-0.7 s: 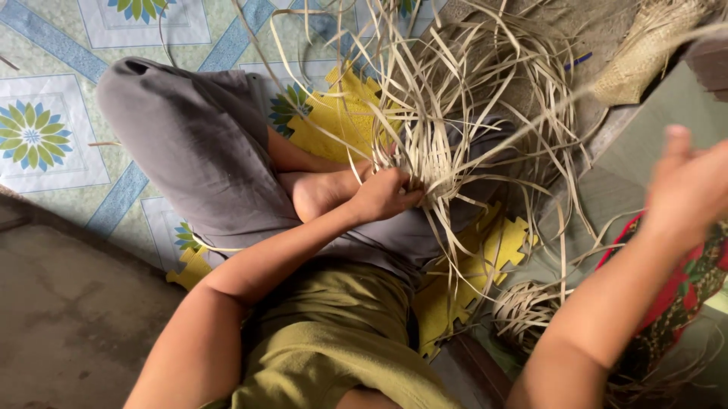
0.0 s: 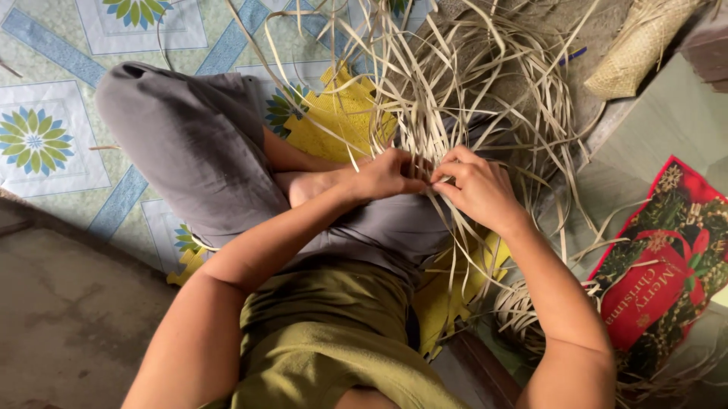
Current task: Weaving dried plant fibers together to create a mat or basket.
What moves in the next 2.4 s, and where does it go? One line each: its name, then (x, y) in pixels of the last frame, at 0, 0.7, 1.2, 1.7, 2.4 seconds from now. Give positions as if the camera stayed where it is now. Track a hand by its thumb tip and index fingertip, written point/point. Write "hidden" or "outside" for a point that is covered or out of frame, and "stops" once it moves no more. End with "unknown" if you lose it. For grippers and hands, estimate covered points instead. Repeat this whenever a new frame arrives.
left hand: (431, 191)/(420, 186) (445, 184)/(436, 183) (437, 176)/(436, 174) (437, 178)/(433, 177) (438, 186)/(434, 176)
right hand: (438, 189)/(437, 183) (444, 184)/(440, 177) (446, 177)/(451, 177) (447, 175)/(450, 180) (444, 184)/(445, 181)

